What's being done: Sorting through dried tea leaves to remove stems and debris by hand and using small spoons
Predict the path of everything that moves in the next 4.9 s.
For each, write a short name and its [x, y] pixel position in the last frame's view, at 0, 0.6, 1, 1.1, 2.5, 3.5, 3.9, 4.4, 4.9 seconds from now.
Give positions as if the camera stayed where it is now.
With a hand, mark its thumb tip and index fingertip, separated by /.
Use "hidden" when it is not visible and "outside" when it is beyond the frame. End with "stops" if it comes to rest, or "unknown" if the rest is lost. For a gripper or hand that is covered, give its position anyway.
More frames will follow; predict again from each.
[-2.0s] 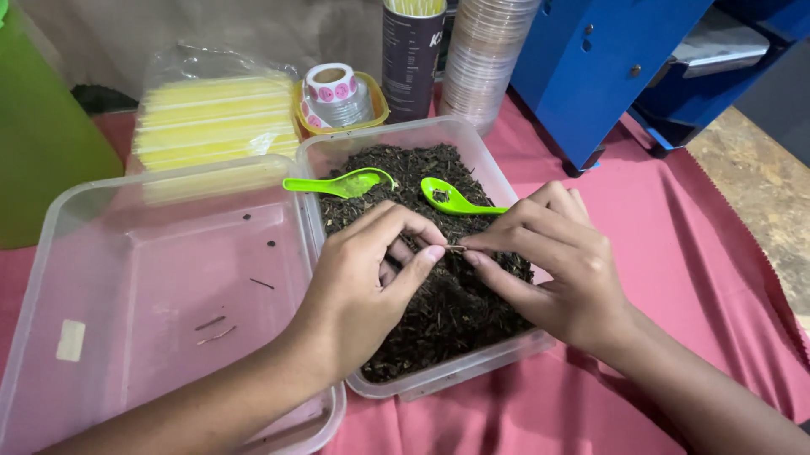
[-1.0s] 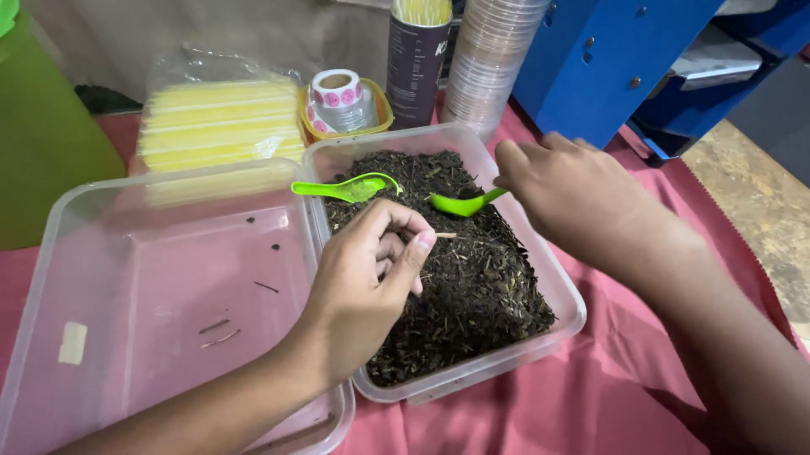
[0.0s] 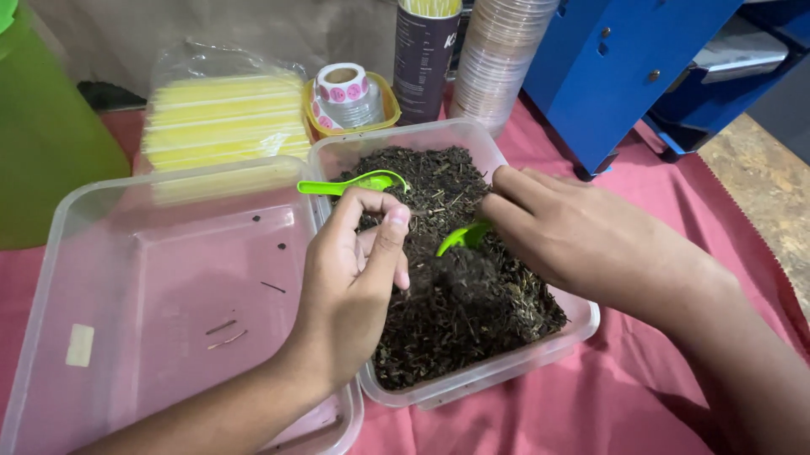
green plastic spoon: [470, 235] [451, 250] [470, 200] [475, 186] [474, 198] [484, 214] [479, 218] [474, 210] [478, 209]
light brown tea stem: [415, 212] [409, 211] [413, 215] [413, 216] [450, 236] [445, 231] [442, 232] [423, 214] [438, 246]
left hand: [402, 215]/[401, 226] [394, 212]/[396, 227] [396, 217]/[398, 228] [395, 215]/[397, 230] [433, 234]/[434, 245] [430, 227]/[430, 251] [427, 232]/[430, 239] [407, 208]/[404, 221] [423, 242]/[422, 246]
right hand: [522, 220]/[517, 233] [471, 248]/[489, 242] [492, 195]/[496, 192] [495, 176]/[512, 180] [501, 193]/[507, 192] [497, 219]/[497, 207] [492, 225]/[489, 211] [488, 206]/[501, 198] [506, 202]/[507, 200]

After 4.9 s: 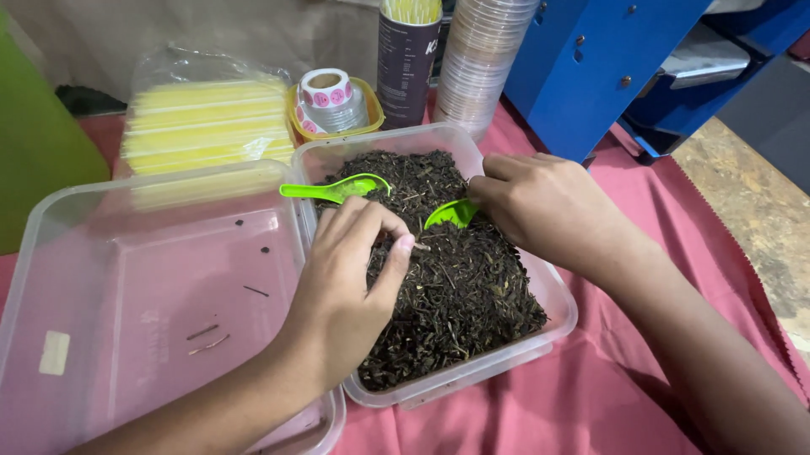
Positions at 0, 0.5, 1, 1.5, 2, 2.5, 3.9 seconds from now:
green plastic spoon: [461, 211] [471, 190] [465, 199] [461, 205] stops
light brown tea stem: [420, 246] [409, 239] [403, 233] [411, 226] [413, 229] [414, 229] [447, 245]
left hand: [406, 242]/[404, 247] [392, 225]/[389, 250] [387, 223]/[383, 245] [395, 230]/[395, 234] [397, 230]/[397, 234] [400, 234]/[402, 230] [432, 250]/[432, 227]
right hand: [487, 203]/[489, 202] [508, 157]/[519, 193] [486, 195]/[470, 163] [458, 279]/[445, 257] [451, 265]/[459, 260] [466, 236]/[466, 237] [466, 243]/[458, 232]

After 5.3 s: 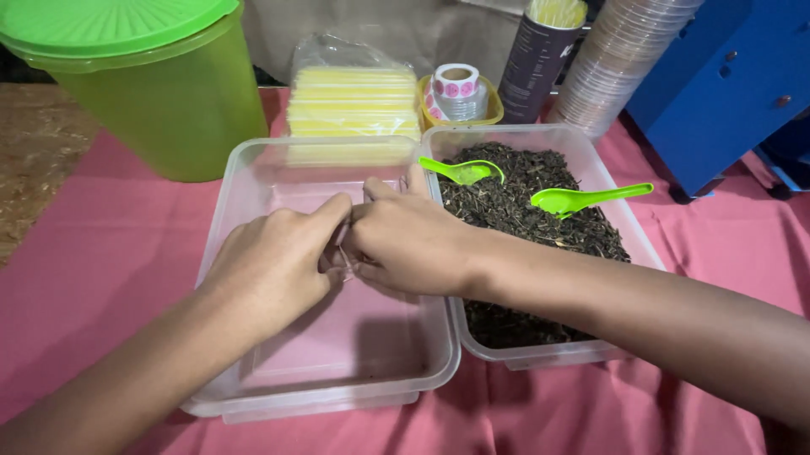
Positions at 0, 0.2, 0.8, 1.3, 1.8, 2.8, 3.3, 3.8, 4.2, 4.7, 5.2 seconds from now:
left hand: [329, 266]/[341, 228] [330, 268]/[326, 236] [351, 242]/[336, 217] [491, 242]/[503, 233] [546, 241]/[543, 224] [554, 230]/[555, 222] [558, 228]/[559, 221] stops
right hand: [358, 263]/[371, 261] [359, 255]/[363, 260] [365, 233]/[375, 223] [563, 230]/[556, 221] [599, 222]/[582, 222] [591, 220]/[588, 219] stops

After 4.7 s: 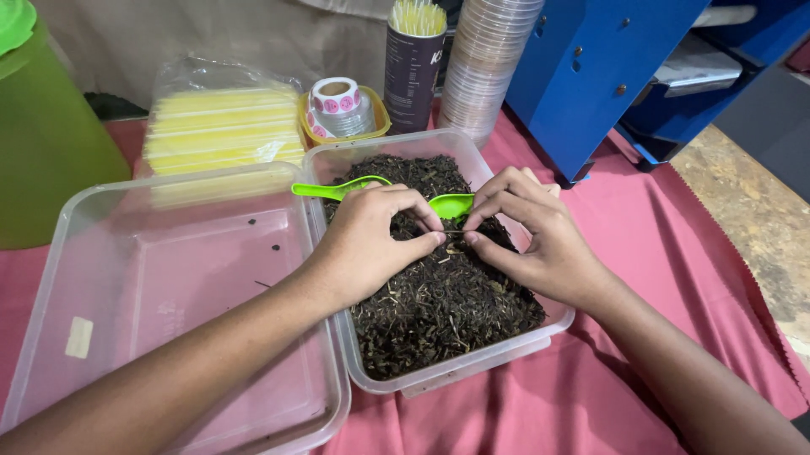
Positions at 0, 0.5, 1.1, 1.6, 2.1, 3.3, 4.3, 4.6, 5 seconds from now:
left hand: [443, 238]/[438, 232] [444, 239]/[439, 234] [444, 241]/[443, 239] [460, 252]/[446, 241] [453, 252]/[450, 240] [456, 247]/[451, 243] [456, 232]/[458, 227] [455, 230]/[456, 225] [452, 233]/[453, 231]

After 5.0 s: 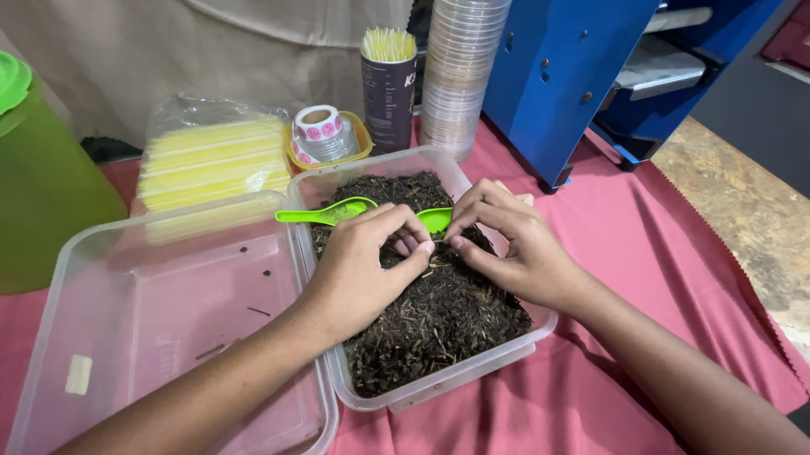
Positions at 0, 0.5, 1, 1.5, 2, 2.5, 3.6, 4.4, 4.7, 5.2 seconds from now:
thin tea stem: [440, 240] [439, 241] [441, 240] [441, 245] [439, 241] [441, 243] [337, 296] hidden hidden hidden
left hand: [427, 248]/[428, 246] [429, 247]/[427, 245] [429, 247]/[429, 242] [430, 246]/[430, 244] [429, 245]/[431, 236] [430, 247]/[431, 245] [324, 305]/[314, 299] [211, 358]/[207, 355] [228, 323]/[212, 327] [332, 251]/[315, 214]
right hand: [450, 240]/[450, 237] [450, 241]/[450, 240] [451, 241]/[450, 237] [449, 250]/[448, 243] [448, 247]/[449, 245] [450, 251]/[449, 245] [349, 302]/[355, 297] [245, 306]/[255, 283] [397, 232]/[407, 214] [478, 224]/[490, 215]

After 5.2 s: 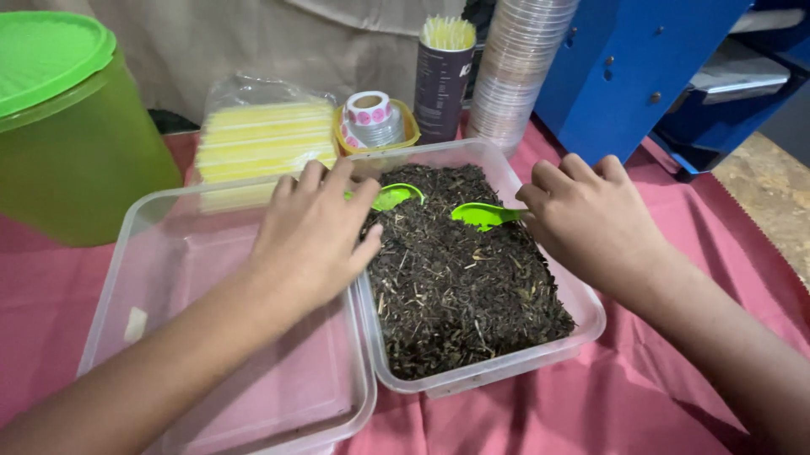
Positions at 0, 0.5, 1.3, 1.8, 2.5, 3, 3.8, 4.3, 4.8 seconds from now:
green plastic spoon: [501, 215] [501, 207] [502, 193] [468, 203] [496, 245] [483, 203] [496, 258] [483, 206] [498, 208]
green plastic spoon: [383, 197] [383, 197] [396, 188] [428, 215] hidden hidden [452, 253] [429, 188] [411, 198]
left hand: [382, 228]/[368, 191] [438, 224]/[428, 190] [386, 189]/[393, 172] [427, 219]/[433, 206] [460, 223]/[471, 216] [436, 217]/[446, 221] [471, 257]/[470, 259] [427, 212]/[455, 194] [409, 212]/[407, 203]
right hand: [529, 217]/[543, 208] [545, 212]/[537, 206] [519, 190]/[532, 192] [479, 207]/[475, 202] [520, 230]/[517, 226] [506, 195]/[503, 195] [515, 245]/[545, 274] [513, 200]/[495, 193] [511, 204]/[511, 199]

